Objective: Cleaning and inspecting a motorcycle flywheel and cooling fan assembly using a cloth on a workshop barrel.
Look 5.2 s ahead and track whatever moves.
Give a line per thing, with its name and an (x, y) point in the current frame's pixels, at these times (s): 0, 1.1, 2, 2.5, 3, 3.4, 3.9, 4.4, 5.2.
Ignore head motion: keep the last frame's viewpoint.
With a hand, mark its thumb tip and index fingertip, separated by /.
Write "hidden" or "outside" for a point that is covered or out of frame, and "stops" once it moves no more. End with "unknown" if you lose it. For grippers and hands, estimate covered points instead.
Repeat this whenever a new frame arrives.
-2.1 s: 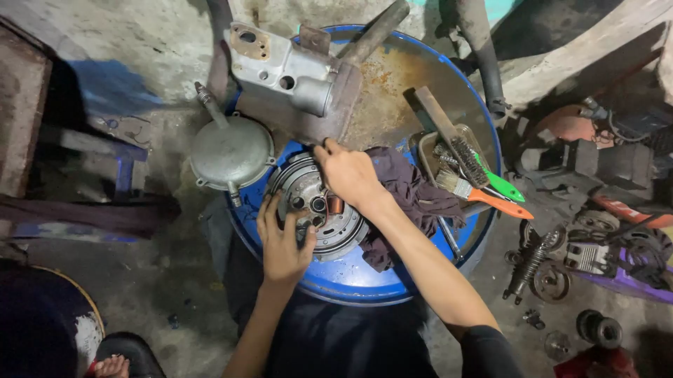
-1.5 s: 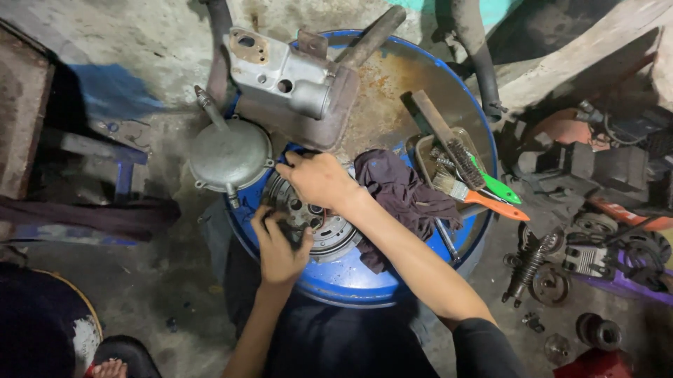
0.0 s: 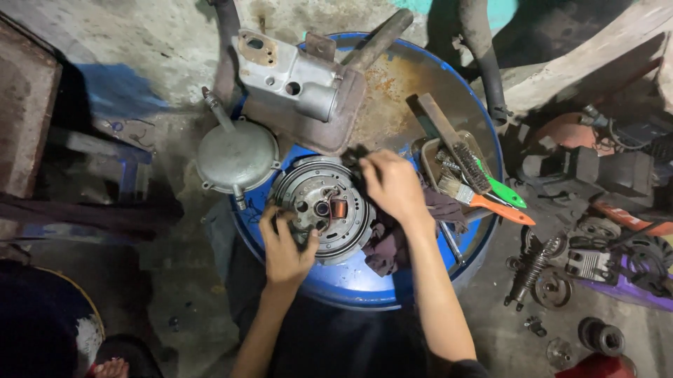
dark purple cloth: (402, 226) (402, 226) (401, 213) (401, 207) stops
left hand: (315, 230)/(293, 218) (313, 231)/(294, 220) (313, 230)/(294, 220) (319, 237)/(300, 223) (322, 237)/(311, 227) (320, 240)/(308, 231) (314, 237)/(310, 235) (315, 247)/(309, 232) (315, 246)/(308, 231)
right hand: (362, 164)/(360, 168) (427, 225)/(427, 246) (433, 211)/(426, 222) (399, 242)/(396, 262) (377, 237)/(366, 256) (373, 236)/(371, 258) (372, 225)/(372, 247) (373, 203)/(375, 214) (343, 165)/(351, 163)

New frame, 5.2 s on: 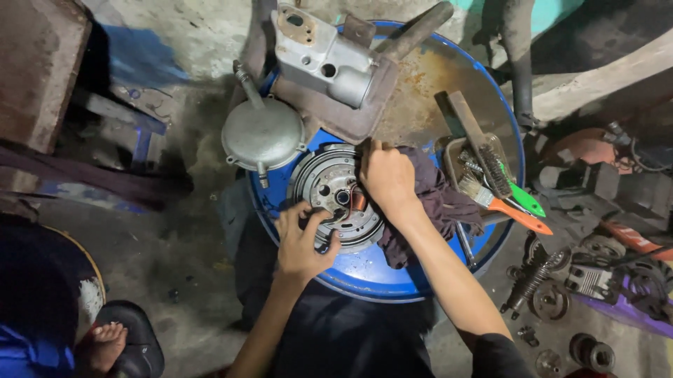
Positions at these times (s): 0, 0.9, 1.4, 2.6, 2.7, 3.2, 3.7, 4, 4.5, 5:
left hand: (333, 233)/(329, 216) (333, 236)/(333, 220) (333, 235)/(331, 221) (296, 219)/(310, 193) (294, 221)/(305, 189) (295, 215)/(316, 194) (292, 209)/(316, 196) stops
right hand: (367, 155)/(376, 154) (304, 167)/(310, 162) (296, 176)/(305, 179) (306, 234)/(313, 230) (306, 229)/(311, 228) (312, 231)/(315, 237) (373, 239)/(376, 245) (364, 239)/(370, 241) (380, 234)/(380, 237) (375, 231)/(373, 234)

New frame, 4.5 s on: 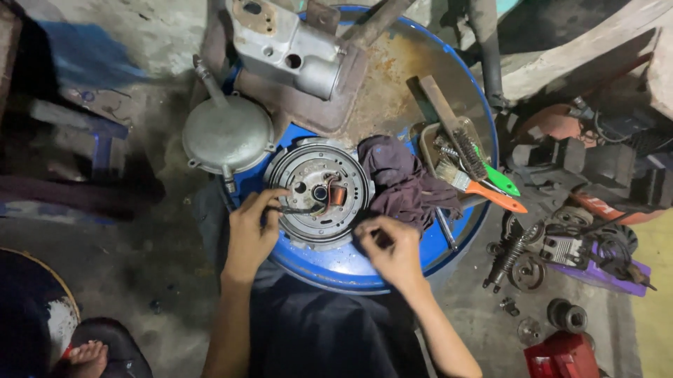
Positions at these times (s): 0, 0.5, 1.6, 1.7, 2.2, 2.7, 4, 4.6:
left hand: (267, 207)/(289, 196) (270, 209)/(291, 198) (275, 205)/(294, 199) (278, 206)/(296, 199) (307, 207)/(287, 178) (304, 209)/(291, 171) (350, 219)/(336, 157) (362, 222)/(338, 169)
right hand: (359, 230)/(359, 233) (354, 227)/(352, 230) (362, 184)/(376, 183) (364, 181)/(375, 186) (367, 189)/(372, 189) (361, 159)/(360, 159) (397, 205)/(393, 212) (403, 203)/(393, 210)

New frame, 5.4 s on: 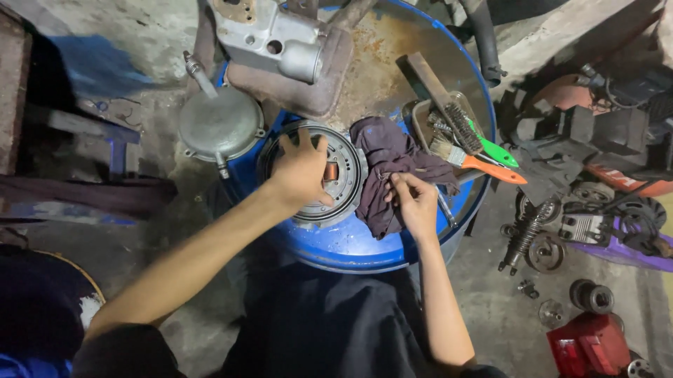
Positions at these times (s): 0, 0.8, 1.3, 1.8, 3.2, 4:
left hand: (332, 203)/(319, 142) (340, 209)/(328, 157) (339, 240)/(333, 231) (342, 232)/(344, 223) (309, 172)/(302, 175) (310, 155)/(293, 136)
right hand: (395, 178)/(384, 186) (394, 177)/(385, 185) (388, 182)/(381, 183) (389, 183)/(380, 182) (368, 190)/(362, 188) (366, 188)/(364, 189)

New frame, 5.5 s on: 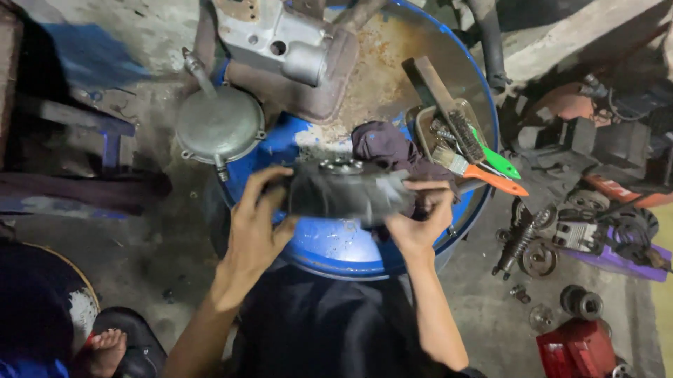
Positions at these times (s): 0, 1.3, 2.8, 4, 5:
round metal flywheel with fan fins and copper coil: (345, 191) (329, 198) (321, 194) (317, 196) (316, 196)
left hand: (300, 204)/(291, 191) (291, 202)/(313, 192) (275, 199)/(300, 191) (280, 234)/(307, 198) (298, 205)/(311, 184)
right hand: (388, 184)/(415, 200) (372, 183)/(378, 202) (358, 243)/(365, 236) (373, 250)/(373, 217) (354, 195)/(364, 195)

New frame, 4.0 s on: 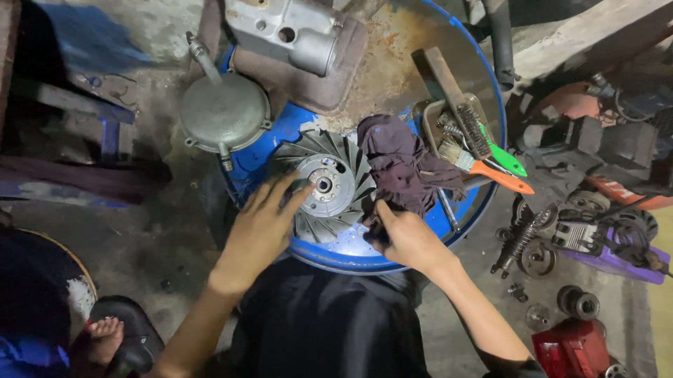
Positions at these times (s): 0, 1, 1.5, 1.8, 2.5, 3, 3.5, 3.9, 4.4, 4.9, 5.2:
round metal flywheel with fan fins and copper coil: (323, 186) (322, 185) (322, 182) (321, 184) (319, 182) (312, 173) stops
dark purple cloth: (400, 170) (400, 170) (400, 170) (400, 170) (393, 174) (378, 160) (384, 158) (386, 156) (391, 154) (399, 166) (403, 167)
left hand: (284, 223)/(313, 188) (303, 195)/(317, 173) (318, 191)/(321, 189) (319, 191)/(319, 183) (323, 198)/(317, 185) (334, 197)/(344, 189) (356, 191)/(348, 178) (362, 178)/(361, 165) (365, 183)/(368, 175) (355, 170)/(355, 159) (355, 175)/(357, 159)
right hand: (377, 242)/(378, 209) (361, 186)/(371, 186) (430, 211)/(447, 211) (401, 198)/(427, 189) (444, 185)/(448, 210) (349, 194)/(342, 188) (372, 192)/(375, 187) (399, 184)/(394, 173) (370, 185)/(373, 183) (416, 181)/(412, 181) (441, 177)/(424, 167)

